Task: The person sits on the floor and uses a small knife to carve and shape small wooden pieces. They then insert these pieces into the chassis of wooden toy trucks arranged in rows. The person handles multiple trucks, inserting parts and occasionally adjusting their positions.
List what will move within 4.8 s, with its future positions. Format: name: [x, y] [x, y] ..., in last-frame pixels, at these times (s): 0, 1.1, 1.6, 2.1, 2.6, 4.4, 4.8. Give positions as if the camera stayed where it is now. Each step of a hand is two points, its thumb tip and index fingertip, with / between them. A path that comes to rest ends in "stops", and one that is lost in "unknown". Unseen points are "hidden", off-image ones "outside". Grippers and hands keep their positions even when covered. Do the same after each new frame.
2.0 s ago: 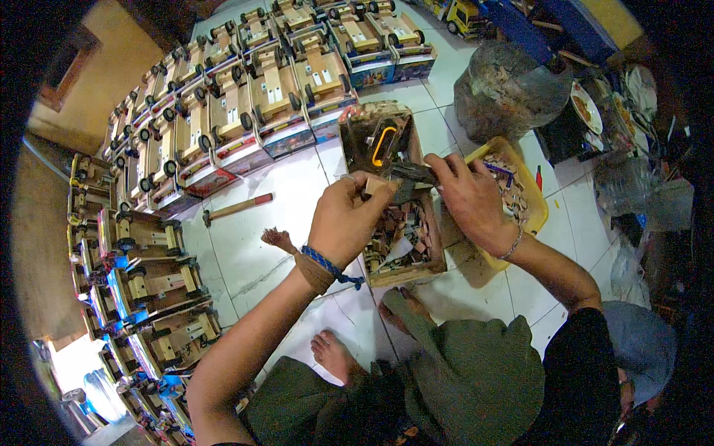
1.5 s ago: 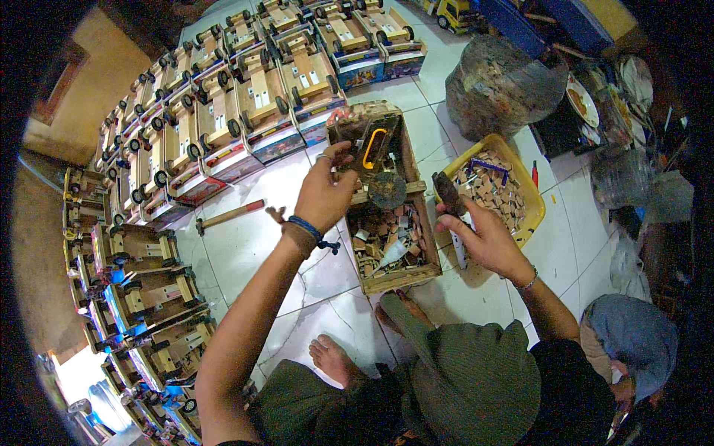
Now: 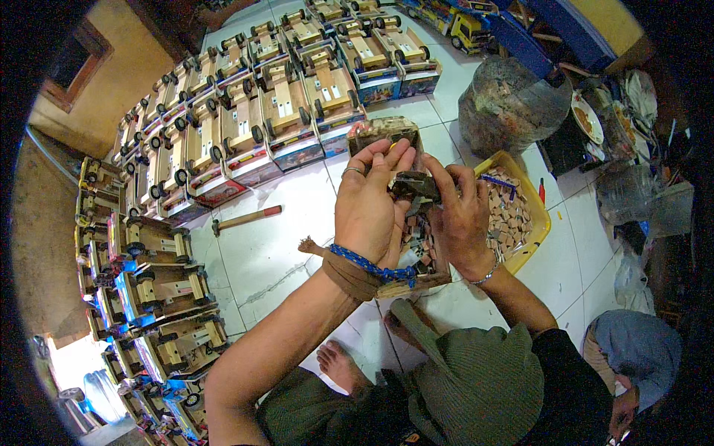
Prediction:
pliers with dark jaws and white handles: [422, 187] [440, 185] [447, 190] [456, 190] [449, 198] [440, 208] [439, 198]
small wooden block with wire pin: [395, 169] [404, 175] [414, 178] [426, 179] [417, 188] [391, 207] [388, 208]
left hand: [379, 151]/[388, 145] [371, 155]/[379, 154] [386, 166]/[387, 162] [399, 166]/[391, 158] [413, 185]/[418, 178] [390, 211]/[393, 197] [396, 213]/[390, 200]
right hand: [435, 206]/[428, 157] [449, 201]/[439, 164] [449, 201]/[443, 170] [449, 195]/[452, 175] [455, 208]/[443, 173] [436, 224]/[432, 203] [441, 211]/[437, 195]

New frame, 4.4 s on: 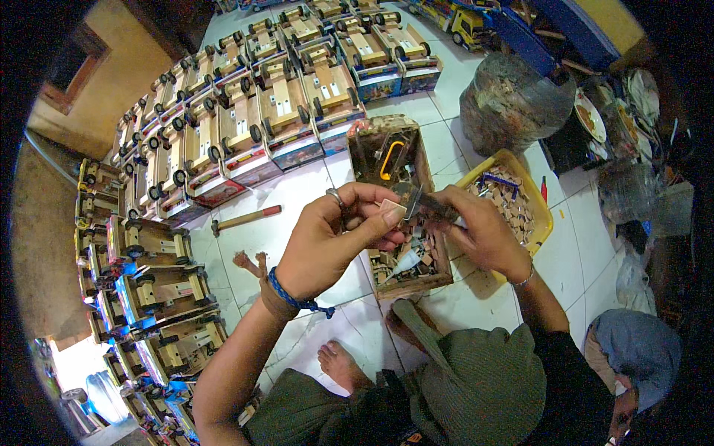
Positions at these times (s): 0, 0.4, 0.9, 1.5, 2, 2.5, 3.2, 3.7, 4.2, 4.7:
pliers with dark jaws and white handles: [442, 210] [441, 199] [435, 198] [429, 179] [523, 225] [496, 209] [494, 204] [520, 204] [456, 196] [439, 206]
small wooden block with wire pin: [392, 211] [389, 211] [380, 205] [383, 203] [395, 172] hidden hidden hidden hidden hidden
small wooden block with wire pin: hidden hidden hidden hidden hidden hidden hidden hidden [430, 213] [385, 236]
left hand: [391, 215]/[394, 199] [396, 216]/[390, 203] [395, 208]/[393, 196] [393, 197]/[390, 188] [398, 169]/[396, 164] [391, 173]/[382, 152] [389, 192]/[386, 177] [418, 209]/[418, 198] [416, 205]/[428, 197] [372, 223]/[384, 225]
right hand: [438, 226]/[433, 204] [442, 212]/[438, 196] [437, 211]/[437, 194] [446, 184]/[431, 157] [512, 228]/[522, 220] [490, 219]/[492, 194] [489, 218]/[497, 205] [506, 201]/[509, 196] [434, 218]/[432, 210] [409, 233]/[402, 221]

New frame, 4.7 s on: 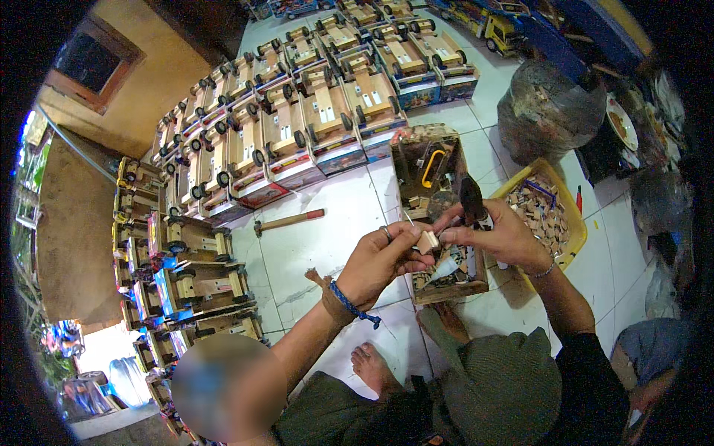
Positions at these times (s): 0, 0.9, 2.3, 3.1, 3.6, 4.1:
pliers with dark jaws and white handles: [477, 214] [444, 210] [444, 237] stops
small wooden block with wire pin: [426, 242] [407, 246] [379, 237] [396, 248] stops
left hand: [414, 229]/[425, 231] [395, 247]/[405, 240] [373, 247]/[374, 224] [383, 249]/[391, 233] stops
right hand: [449, 240]/[442, 228] [414, 231]/[415, 222] [456, 246]/[434, 208] [462, 243]/[434, 205] [458, 245]/[434, 209] [453, 249]/[439, 215]

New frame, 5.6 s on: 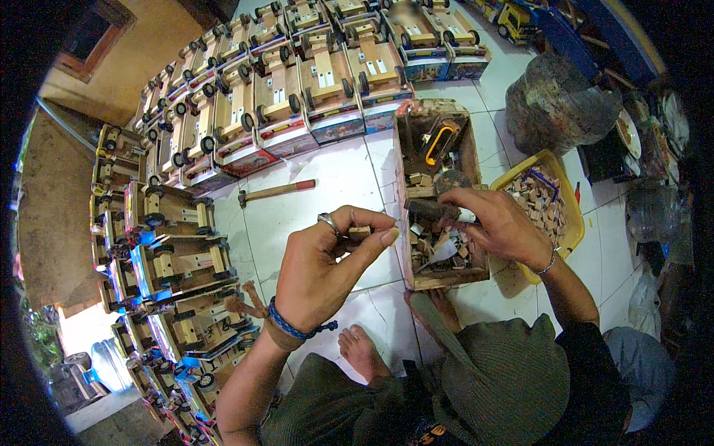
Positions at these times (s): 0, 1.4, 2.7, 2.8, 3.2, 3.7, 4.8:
pliers with dark jaws and white handles: [444, 212] [424, 132] [547, 95] [504, 70] [458, 48] [463, 22] [463, 14]
small wooden block with wire pin: [380, 233] [353, 165] hidden hidden hidden hidden hidden
small wooden block with wire pin: hidden hidden hidden hidden [313, 40] [203, 15] outside
left hand: [389, 238]/[385, 226] [356, 160]/[364, 160] [443, 127]/[439, 108] [428, 112]/[427, 97] [328, 34]/outside [195, 9]/outside unknown
right hand: [458, 226]/[447, 199] [433, 148]/[408, 122] [548, 132]/[546, 88] [500, 100]/[496, 52] [450, 74]/[458, 27] [440, 55]/[441, 0] [470, 51]/outside

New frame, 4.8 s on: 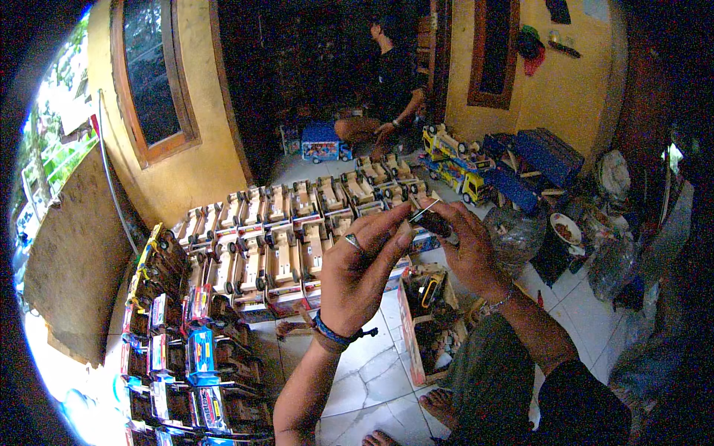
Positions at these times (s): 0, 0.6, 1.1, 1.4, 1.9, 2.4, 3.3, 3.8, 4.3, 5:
pliers with dark jaws and white handles: [438, 226] [441, 225] [441, 223] [441, 222] [441, 237] [430, 253] [434, 230] [432, 227] [431, 228] [414, 225]
small wooden block with wire pin: [404, 226] [406, 225] [408, 221] [404, 222] [398, 237] [389, 248] [379, 237] [381, 235] [384, 233] [372, 237]
left hand: [407, 238]/[404, 211] [409, 236]/[407, 208] [409, 234]/[406, 208] [409, 233]/[400, 201] [399, 247]/[400, 223] [392, 261]/[393, 234] [389, 241]/[386, 228] [392, 237]/[386, 230] [397, 240]/[386, 218] [378, 232]/[381, 230]
right hand: [441, 237]/[428, 203] [442, 237]/[428, 203] [441, 238]/[429, 201] [440, 239]/[431, 202] [434, 247]/[431, 221] [423, 273]/[416, 243] [436, 244]/[426, 218] [433, 239]/[428, 215] [433, 241]/[429, 218] [434, 241]/[421, 210]

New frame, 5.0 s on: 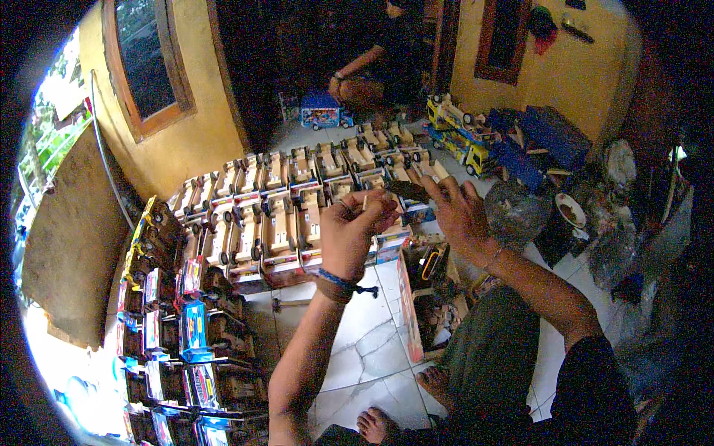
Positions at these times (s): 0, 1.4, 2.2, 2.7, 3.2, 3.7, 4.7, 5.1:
pliers with dark jaws and white handles: [417, 193] [438, 217] [488, 234] [522, 298] [511, 302] [500, 294] [525, 271] [498, 210]
small wooden block with wire pin: [371, 203] [396, 192] hidden hidden hidden hidden hidden hidden
left hand: [378, 198]/[382, 196] [396, 194]/[396, 185] [416, 233]/[412, 227] [419, 275]/[422, 270] [409, 282]/[412, 278] [405, 291]/[402, 280] [452, 275]/[452, 264] [464, 216]/[464, 208]
right hand: [437, 211]/[425, 178] [434, 232]/[431, 235] [481, 244]/[483, 241] [508, 309]/[517, 288] [495, 311]/[509, 290] [493, 312]/[498, 297] [515, 280]/[524, 271] [483, 225]/[488, 213]

